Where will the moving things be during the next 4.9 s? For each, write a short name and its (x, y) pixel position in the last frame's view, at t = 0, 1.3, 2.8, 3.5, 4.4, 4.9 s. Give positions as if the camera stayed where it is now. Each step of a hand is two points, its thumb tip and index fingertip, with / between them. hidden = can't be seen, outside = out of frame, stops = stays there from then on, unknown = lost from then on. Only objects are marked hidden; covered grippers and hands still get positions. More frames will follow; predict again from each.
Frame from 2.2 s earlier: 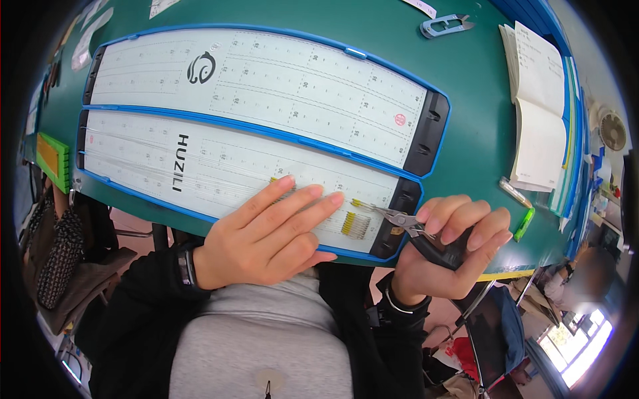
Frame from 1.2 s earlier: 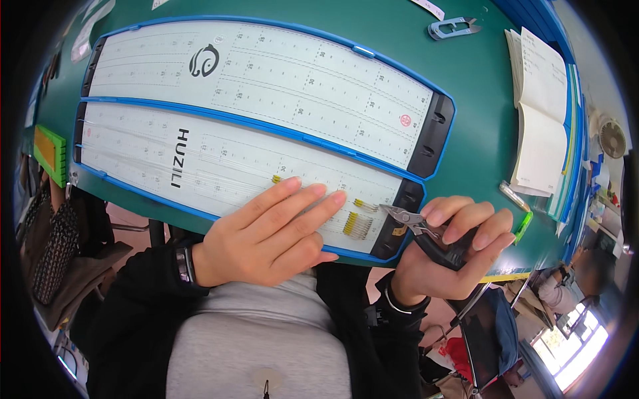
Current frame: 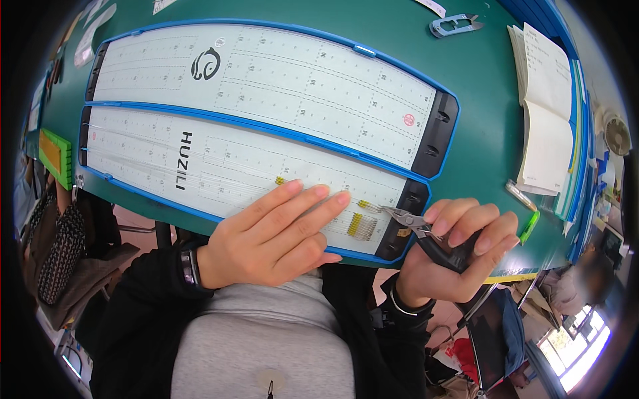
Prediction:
black-handled pliers: (431, 239) (487, 205) (487, 218) stops
clear fishing line with gold hooks: hidden hidden hidden hidden (185, 168) (191, 197)
left hand: (335, 252)/(294, 246) (347, 224)/(355, 194) (360, 259)/(344, 233) (275, 305)/(294, 295) (111, 189)/(136, 195) (172, 215)/(183, 213)
right hand: (520, 243)/(484, 239) (474, 200)/(505, 187) (514, 269)/(518, 268) (438, 335)/(438, 343) (483, 124)/(478, 110) (188, 217)/(166, 195)

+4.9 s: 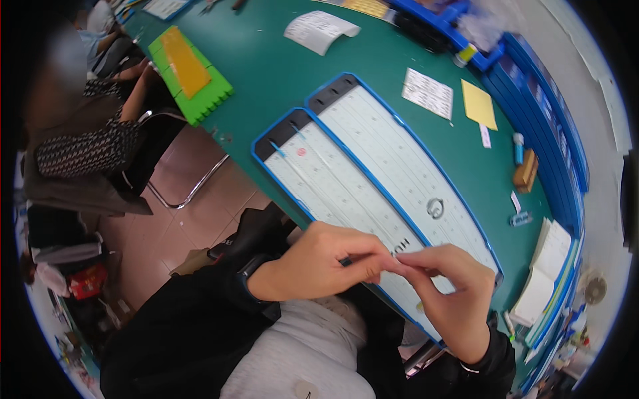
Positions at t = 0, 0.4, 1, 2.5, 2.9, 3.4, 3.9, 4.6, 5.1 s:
black-handled pliers: (490, 323) (490, 323) (490, 323) (490, 323) (490, 323) (490, 323) (490, 323) (497, 315) (473, 308)
clear fishing line with gold hooks: (393, 258) (377, 199) (310, 141) (436, 255) (450, 253) stops
left hand: (386, 265)/(384, 265) (256, 141)/(271, 120) (265, 161)/(276, 124) (276, 182)/(307, 148) (346, 216)/(387, 196) (389, 321)/(419, 280) (391, 315)/(419, 274) (403, 319)/(426, 277) (407, 319)/(421, 277)
right hand: (402, 272)/(405, 254) (381, 208)/(385, 199) (311, 142)/(315, 139) (445, 258)/(449, 257) (452, 291)/(454, 287) (549, 305)/(566, 285) (527, 384)/(539, 366) (504, 325)/(518, 308) (511, 313)/(492, 308)

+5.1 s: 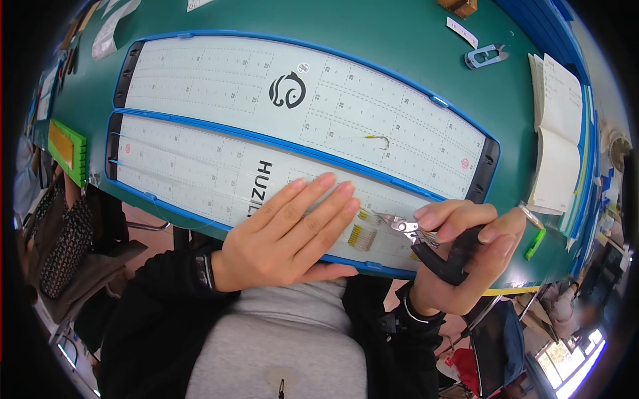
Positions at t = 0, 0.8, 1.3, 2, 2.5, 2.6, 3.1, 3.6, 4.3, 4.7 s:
black-handled pliers: (434, 247) (440, 252) (435, 247) (466, 268) hidden hidden hidden (482, 268) (461, 254) (462, 256)
clear fishing line with gold hooks: (377, 139) (377, 139) (377, 139) (377, 139) (380, 139) (384, 141) (432, 223) hidden hidden hidden
left hand: (352, 265)/(348, 199) (349, 265)/(350, 201) (348, 268)/(330, 226) (353, 262)/(323, 238) (351, 267)/(308, 253) (349, 268)/(306, 255) (306, 262)/(275, 240) (366, 284)/(382, 219) (368, 276)/(383, 214) (362, 277)/(378, 215)
right hand: (521, 244)/(485, 231) (529, 243)/(494, 237) (526, 243)/(488, 232) (551, 291)/(529, 274) (398, 137)/(401, 132) (402, 139)/(404, 136) (448, 222)/(453, 222) (463, 241)/(477, 241) (530, 253)/(504, 251) (529, 251)/(503, 256)

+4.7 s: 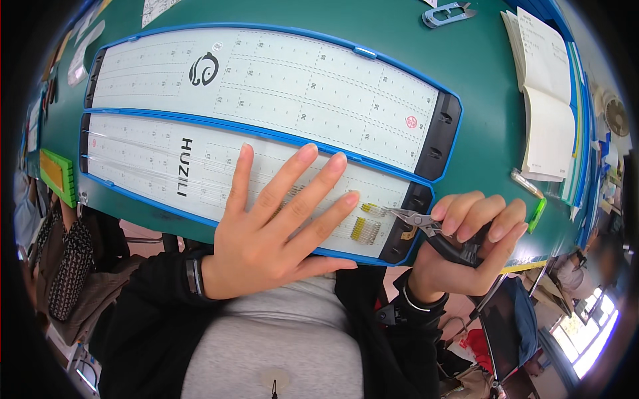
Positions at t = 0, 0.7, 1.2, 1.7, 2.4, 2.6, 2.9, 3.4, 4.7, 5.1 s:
black-handled pliers: (447, 235) (440, 235) (442, 240) (441, 244) (468, 215) stops
left hand: (343, 267)/(348, 199) (349, 264)/(324, 235) (347, 262)/(322, 234) (345, 262)/(320, 235) (315, 233)/(293, 238) (316, 230)/(297, 232) (336, 227)/(340, 185) (340, 235)/(345, 205) (142, 213)/(168, 204) (217, 263)/(233, 242)
right hand: (526, 224)/(495, 232) (527, 227)/(493, 228) (533, 238)/(499, 233) (531, 246)/(493, 244) (526, 272)/(530, 272) (521, 262)/(522, 264) (526, 262)/(528, 263) (536, 264)/(535, 265) (467, 76)/(467, 62) (263, 250)/(225, 240)

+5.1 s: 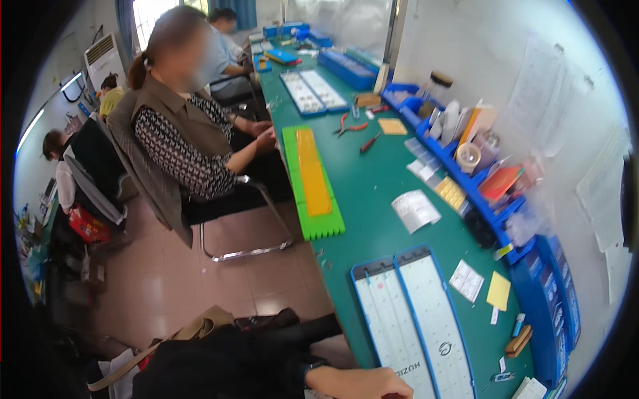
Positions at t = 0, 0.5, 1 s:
clear fishing line with gold hooks: hidden (462, 375) (398, 296)
left hand: outside (365, 273)/(373, 259) (376, 290)/(388, 282)
right hand: outside (469, 368)/(467, 372) (401, 301)/(403, 303)

